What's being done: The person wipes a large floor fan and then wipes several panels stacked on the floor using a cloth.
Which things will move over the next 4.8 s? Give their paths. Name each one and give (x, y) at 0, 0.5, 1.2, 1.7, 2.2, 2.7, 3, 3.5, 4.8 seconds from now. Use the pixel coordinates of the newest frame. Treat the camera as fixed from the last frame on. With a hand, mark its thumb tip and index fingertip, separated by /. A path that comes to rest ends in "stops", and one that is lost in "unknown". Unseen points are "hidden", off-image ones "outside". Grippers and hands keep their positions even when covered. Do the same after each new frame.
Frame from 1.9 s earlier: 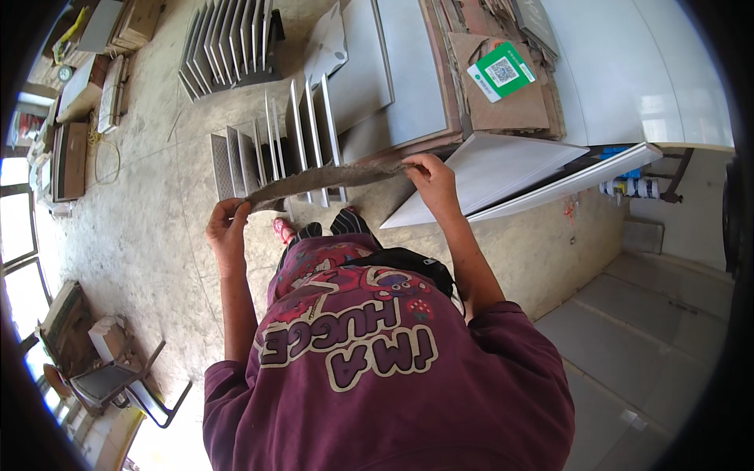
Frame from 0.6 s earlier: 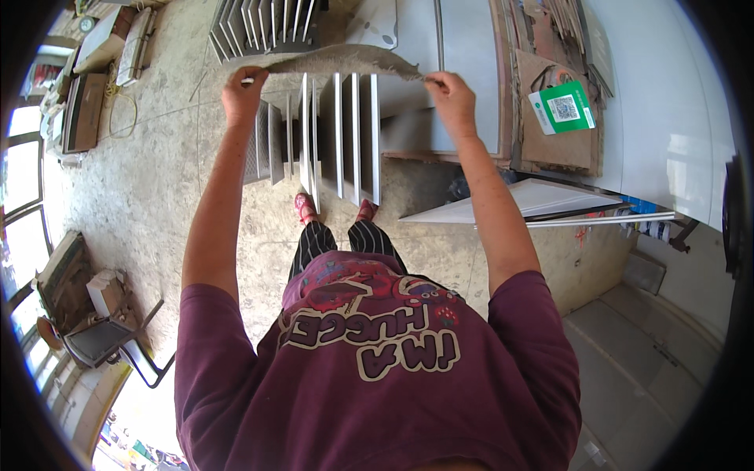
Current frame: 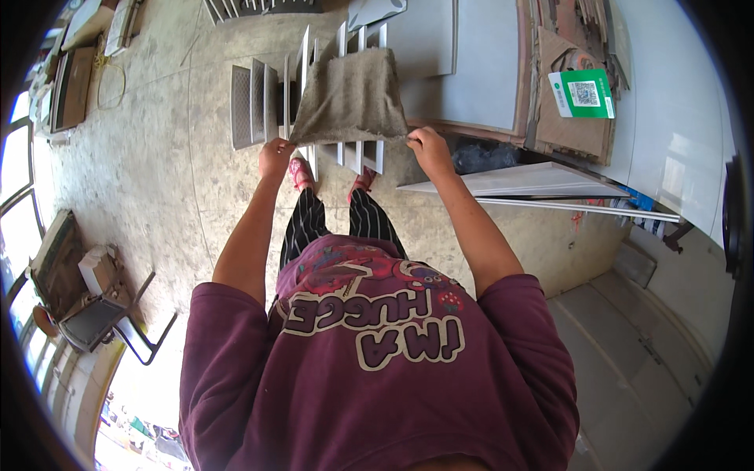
gray-brown cloth: (350, 99) (347, 162) (344, 110) (347, 38) (349, 96) (347, 164) (348, 180) (345, 141) (348, 139)
left hand: (293, 147)/(288, 144) (290, 205)/(285, 203) (239, 98)/(235, 94) (274, 65)/(268, 63) (296, 148)/(291, 146) (292, 209)/(289, 207) (278, 215)/(275, 213) (241, 118)/(238, 113) (293, 188)/(288, 187)
right hand: (411, 143)/(411, 138) (407, 210)/(408, 203) (452, 106)/(455, 98) (415, 66)/(418, 61) (409, 145)/(409, 141) (404, 215)/(404, 210) (412, 225)/(414, 217) (447, 136)/(450, 128) (406, 189)/(406, 184)

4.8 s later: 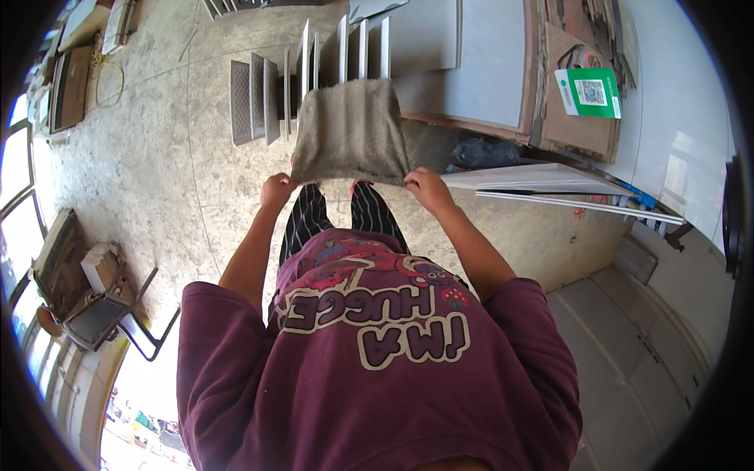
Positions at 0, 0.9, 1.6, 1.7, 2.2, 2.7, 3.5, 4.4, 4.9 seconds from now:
gray-brown cloth: (350, 134) (377, 132) (414, 150) (426, 159) (451, 137) (478, 105) (491, 143) (426, 187) (371, 174)
left hand: (294, 184)/(289, 183) (342, 139)/(341, 125) (423, 114)/(418, 84) (436, 112)/(432, 79) (486, 29)/(485, 5) outside unknown
right hand: (408, 185)/(408, 181) (418, 149)/(422, 135) (455, 116)/(468, 91) (475, 124)/(492, 94) (555, 196)/(629, 157) (440, 139)/(469, 127) (444, 172)/(459, 162) (436, 158)/(430, 149) (468, 160)/(467, 145)

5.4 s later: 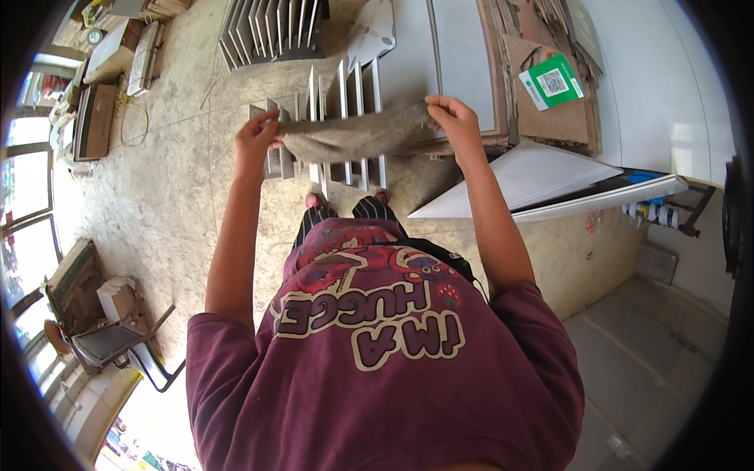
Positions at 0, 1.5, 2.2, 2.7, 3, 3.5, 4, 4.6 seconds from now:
gray-brown cloth: (353, 137) (356, 164) (356, 202) (340, 77) (345, 79) (354, 132) (353, 188) (345, 204)
left hand: (272, 122)/(276, 112) (305, 212)/(306, 207) (283, 215)/(288, 210) (256, 87)/(259, 78) (281, 109)/(283, 103) (301, 177)/(304, 171) (301, 230)/(307, 225) (283, 219)/(289, 215)
right hand: (433, 107)/(429, 100) (411, 197)/(408, 193) (416, 210)/(410, 208) (420, 73)/(414, 68) (405, 91)/(400, 87) (412, 166)/(407, 163) (411, 227)/(406, 226) (410, 237)/(404, 238)

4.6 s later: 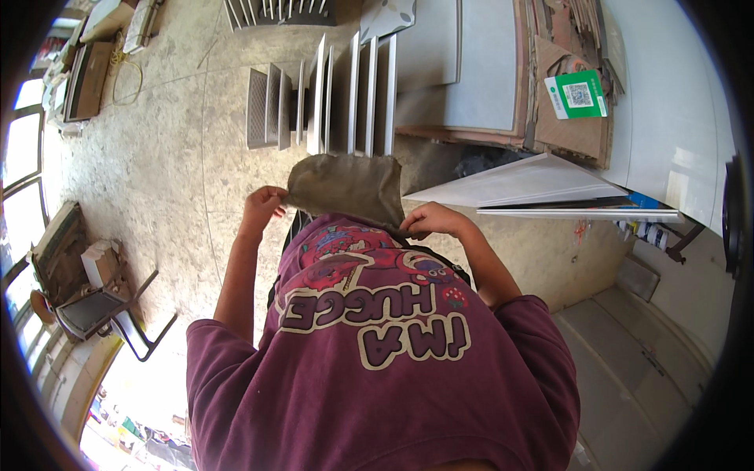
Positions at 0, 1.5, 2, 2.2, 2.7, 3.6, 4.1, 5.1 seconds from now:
gray-brown cloth: (346, 187) (361, 133) (341, 184) (351, 168) (372, 183) (411, 162) (413, 149) (378, 169)
left hand: (277, 198)/(285, 194) (300, 170)/(304, 166) (265, 179)/(272, 171) (284, 162)/(293, 154) (366, 187)/(370, 170) (413, 186)/(410, 170) (352, 168)/(356, 141) (355, 179)/(363, 169)
right hand: (410, 229)/(404, 229) (418, 181)/(413, 177) (414, 202)/(406, 201) (409, 182)/(400, 179) (387, 177)/(382, 169) (385, 181)/(392, 150) (450, 143)/(433, 124) (422, 148)/(402, 139)

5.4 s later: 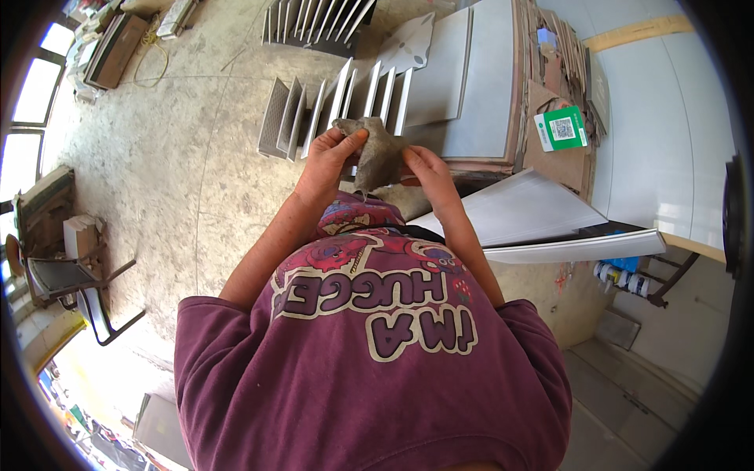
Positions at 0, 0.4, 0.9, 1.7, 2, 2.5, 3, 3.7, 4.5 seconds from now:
gray-brown cloth: (375, 153) (355, 143) (357, 141) (346, 137) (326, 137) (304, 130) (286, 139) (271, 168) (288, 192)
left hand: (360, 134)/(362, 135) (347, 128)/(348, 130) (348, 128)/(351, 129) (307, 114)/(314, 116) (298, 120)/(304, 122) (286, 121)/(294, 117) (250, 122)/(260, 117) (219, 159)/(228, 157) (218, 186)/(232, 184)
right hand: (406, 153)/(402, 150) (371, 179)/(382, 157) (373, 174)/(382, 155) (399, 151)/(404, 144) (376, 162)/(375, 153) (355, 162)/(356, 155) (340, 165)/(345, 159) (356, 186)/(359, 181) (373, 195)/(374, 191)

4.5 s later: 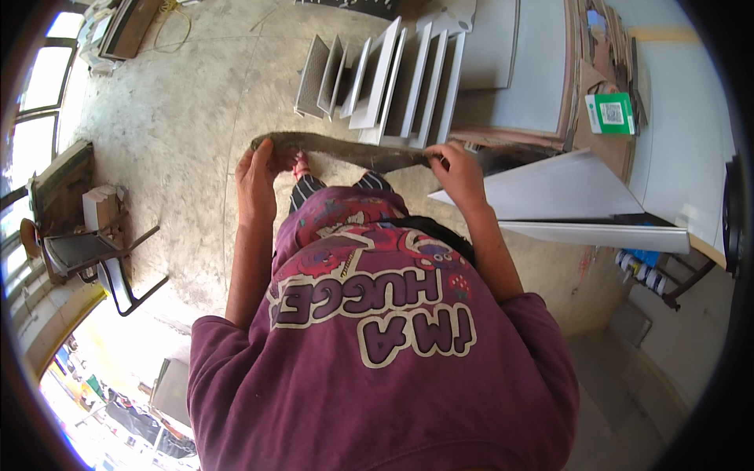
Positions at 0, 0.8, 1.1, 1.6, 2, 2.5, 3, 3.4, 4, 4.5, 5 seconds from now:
gray-brown cloth: (345, 151) (276, 119) (264, 125) (283, 118) (292, 118) (295, 85) (323, 11) (335, 52) (327, 107) (313, 134) (320, 89)
left hand: (265, 143)/(281, 141) (214, 119)/(224, 119) (209, 117)/(217, 119) (224, 113)/(231, 116) (233, 112)/(238, 114) (242, 72)/(250, 75) (268, 12)/(273, 16) (290, 67)/(291, 73) (280, 133)/(280, 139) (262, 149)/(262, 156) (271, 85)/(275, 91)
right hand: (434, 159)/(434, 154) (367, 131)/(374, 128) (344, 143)/(349, 137) (369, 142)/(369, 134) (377, 143)/(379, 137) (368, 100)/(370, 97) (386, 24)/(387, 23) (374, 68)/(373, 68) (359, 140)/(357, 141) (356, 163)/(355, 163) (372, 89)/(373, 90)

